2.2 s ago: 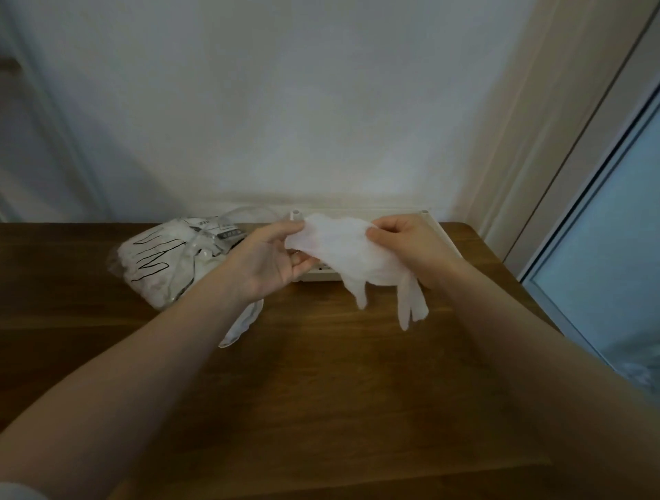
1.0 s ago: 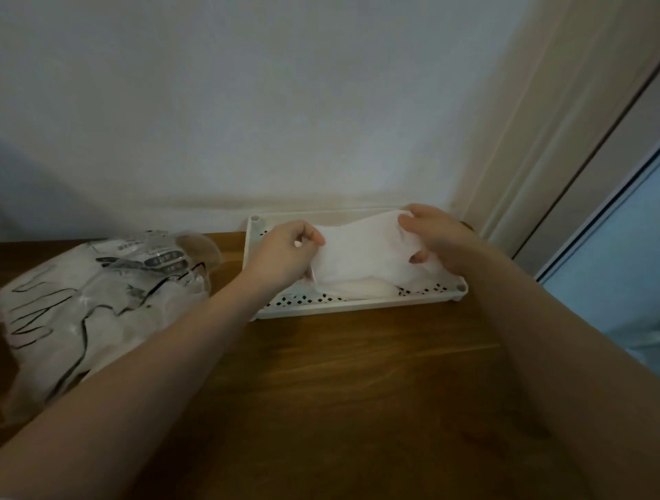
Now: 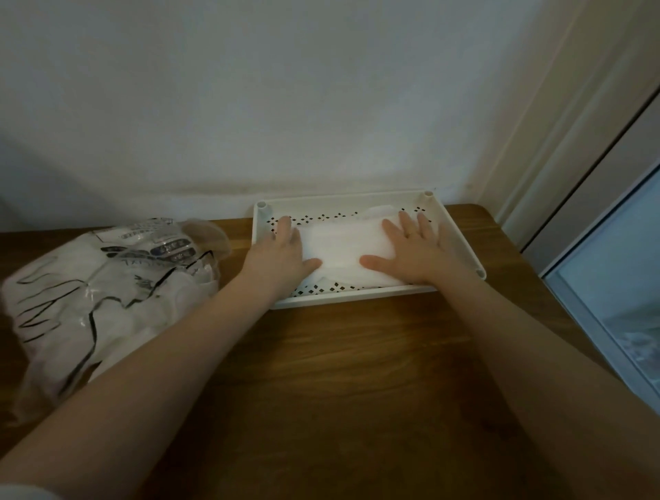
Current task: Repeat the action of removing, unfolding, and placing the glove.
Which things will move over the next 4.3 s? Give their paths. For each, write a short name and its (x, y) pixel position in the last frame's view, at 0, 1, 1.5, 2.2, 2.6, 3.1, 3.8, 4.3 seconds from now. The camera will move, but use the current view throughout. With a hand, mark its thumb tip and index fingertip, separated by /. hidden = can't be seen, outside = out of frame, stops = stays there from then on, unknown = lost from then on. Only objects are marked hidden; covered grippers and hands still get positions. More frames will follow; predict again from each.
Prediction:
clear plastic bag of gloves with black print: (111, 294) (111, 294) (124, 295) (113, 290) (120, 281) (103, 287) stops
white disposable glove: (353, 247) (342, 273) stops
white disposable glove: hidden hidden (48, 472) (98, 383) (152, 334) (111, 338) (262, 434) (429, 240)
left hand: (320, 255)/(293, 233) (153, 284)/(174, 292) (208, 370)/(211, 307) (221, 335)/(214, 322) (213, 317)/(222, 287) (222, 346)/(217, 257) (291, 216)/(294, 211) (369, 189)/(350, 172)
right hand: (363, 257)/(384, 218) (184, 377)/(167, 341) (197, 357)/(201, 330) (255, 265)/(247, 274) (295, 226)/(275, 230) (277, 229)/(257, 209) (348, 249)/(342, 264) (427, 185)/(393, 189)

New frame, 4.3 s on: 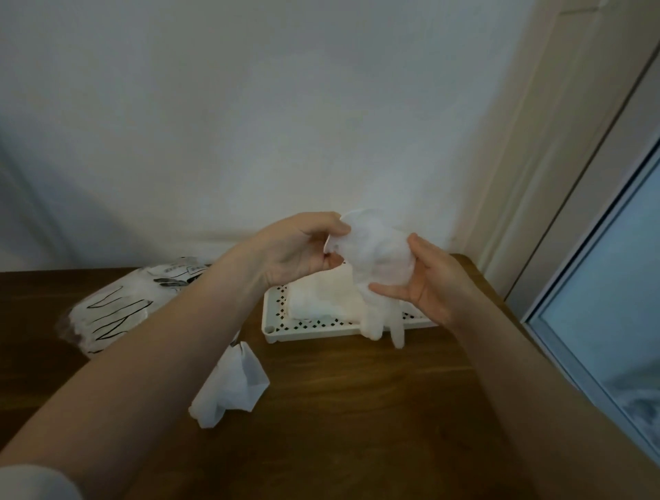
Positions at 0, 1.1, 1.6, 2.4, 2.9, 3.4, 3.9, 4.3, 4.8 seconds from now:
white disposable glove: (376, 263) (345, 273) (333, 284) (285, 343) stops
white disposable glove: (232, 383) (232, 383) (232, 383) (241, 359) (259, 349) (326, 331) (301, 339) (308, 334) (356, 289)
left hand: (356, 237)/(343, 225) (332, 274)/(304, 276) (325, 290)/(308, 281) (251, 387)/(237, 363) (243, 274)/(264, 281) (288, 287)/(289, 283) (309, 279)/(309, 291) (320, 263)/(316, 283) (333, 232)/(328, 249)
right hand: (406, 235)/(379, 238) (343, 286)/(349, 261) (354, 281)/(372, 252) (240, 358)/(238, 356) (293, 303)/(280, 312) (323, 265)/(318, 284) (304, 308)/(304, 293) (312, 301)/(308, 291) (381, 254)/(374, 260)

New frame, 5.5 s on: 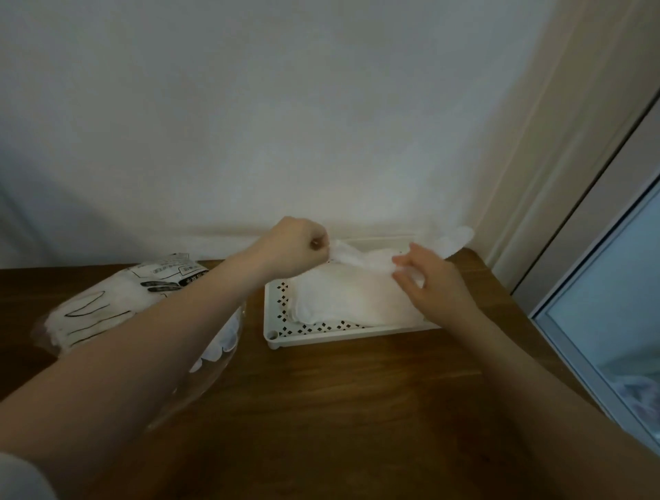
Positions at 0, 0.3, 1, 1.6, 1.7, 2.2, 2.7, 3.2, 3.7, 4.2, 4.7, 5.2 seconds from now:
clear plastic bag of gloves with black print: (132, 307) (132, 307) (132, 307) (132, 307) (130, 313) (149, 341) (153, 340) (147, 334) stops
white disposable glove: (379, 259) (360, 290) (354, 289) (307, 351) stops
white disposable glove: hidden hidden hidden hidden hidden (225, 364) (242, 347) (255, 339) (298, 325) (303, 367) (350, 314) (385, 305)
left hand: (326, 246)/(321, 257) (314, 291)/(311, 302) (314, 301)/(297, 294) (210, 337)/(206, 314) (195, 362)/(193, 324) (222, 370)/(195, 304) (229, 343)/(217, 319) (223, 328)/(216, 342) (244, 316)/(242, 279) (314, 272)/(319, 270) (279, 309)/(304, 296) (389, 270)/(380, 271)
right hand: (393, 269)/(392, 265) (382, 290)/(397, 289) (374, 303)/(395, 260) (216, 359)/(198, 330) (207, 364)/(200, 325) (220, 377)/(224, 365) (277, 326)/(252, 296) (285, 288)/(271, 298) (318, 257)/(287, 243) (286, 296)/(305, 243) (375, 266)/(359, 274) (373, 252)/(366, 262)

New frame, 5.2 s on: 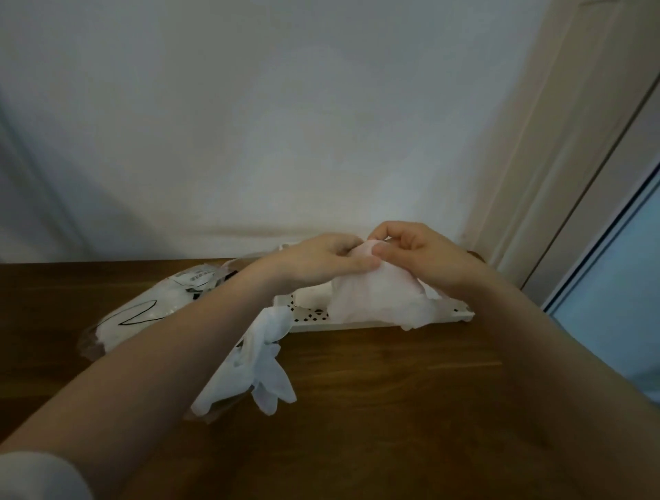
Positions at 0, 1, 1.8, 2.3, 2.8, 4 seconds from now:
clear plastic bag of gloves with black print: (165, 314) (165, 314) (165, 314) (173, 319) (150, 331) (146, 329)
white disposable glove: (379, 291) (357, 280) (373, 284) stops
white disposable glove: hidden hidden hidden (273, 346) (281, 338) (299, 326)
left hand: (383, 259)/(378, 263) (334, 248)/(348, 235) (297, 268)/(335, 261) (263, 343)/(267, 337) (253, 318)/(252, 324) (244, 307)/(222, 339)
right hand: (370, 244)/(364, 253) (347, 271)/(345, 248) (295, 320)/(283, 325) (278, 329)/(279, 341) (307, 302)/(300, 308) (305, 283)/(292, 291)

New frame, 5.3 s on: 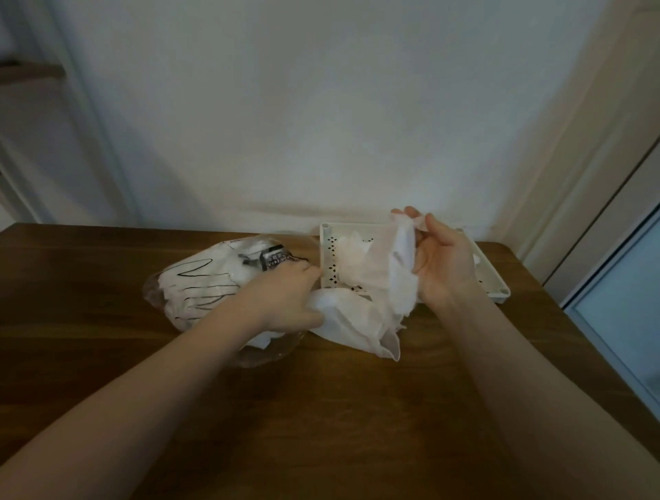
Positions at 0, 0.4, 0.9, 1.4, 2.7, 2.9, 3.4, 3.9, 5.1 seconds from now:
white disposable glove: (392, 266) (394, 283) (406, 251) (420, 264) (421, 252) (424, 241) (451, 181) (411, 256) (413, 262)
white disposable glove: (351, 322) (351, 322) (351, 322) (351, 322) (351, 322) (351, 322) (351, 322) (351, 322) (336, 300)
left hand: (323, 312)/(327, 270) (375, 253)/(371, 232) (413, 228)/(419, 231) (415, 221)/(416, 242) (418, 206)/(407, 214) (413, 198)/(406, 208) (417, 174)/(419, 172) (350, 256)/(360, 258) (348, 347)/(373, 328)
right hand: (415, 215)/(403, 210) (397, 228)/(391, 200) (452, 198)/(455, 180) (435, 232)/(416, 226) (430, 249)/(429, 256) (445, 233)/(440, 242) (477, 193)/(467, 191) (446, 243)/(454, 269) (371, 280)/(361, 289)

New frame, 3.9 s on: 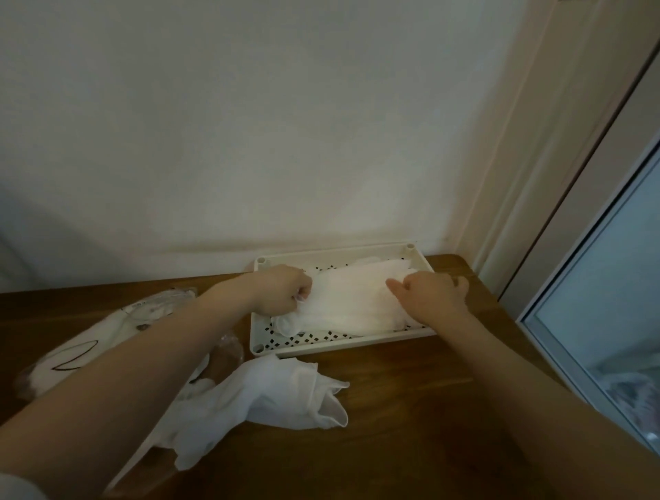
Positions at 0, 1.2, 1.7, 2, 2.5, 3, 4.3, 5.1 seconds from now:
clear plastic bag of gloves with black print: (119, 340) (119, 340) (129, 364) (122, 359) stops
white disposable glove: (351, 297) (343, 318) (343, 318) (343, 318) (343, 318) hidden hidden hidden
white disposable glove: (263, 397) (255, 379) (284, 363) (292, 392) (307, 340) (356, 321) (345, 296) (348, 322)
left hand: (287, 298)/(297, 300) (283, 423)/(312, 393) (193, 386)/(194, 367) (294, 345)/(293, 307) (285, 262)/(301, 265) (320, 283)/(318, 285) (289, 283)/(282, 274) (269, 294)/(285, 289)
right hand: (391, 273)/(404, 299) (298, 342)/(284, 360) (337, 309)/(314, 324) (314, 336)/(304, 347) (318, 307)/(298, 302) (356, 279)/(353, 304) (328, 315)/(327, 278) (256, 347)/(255, 344)

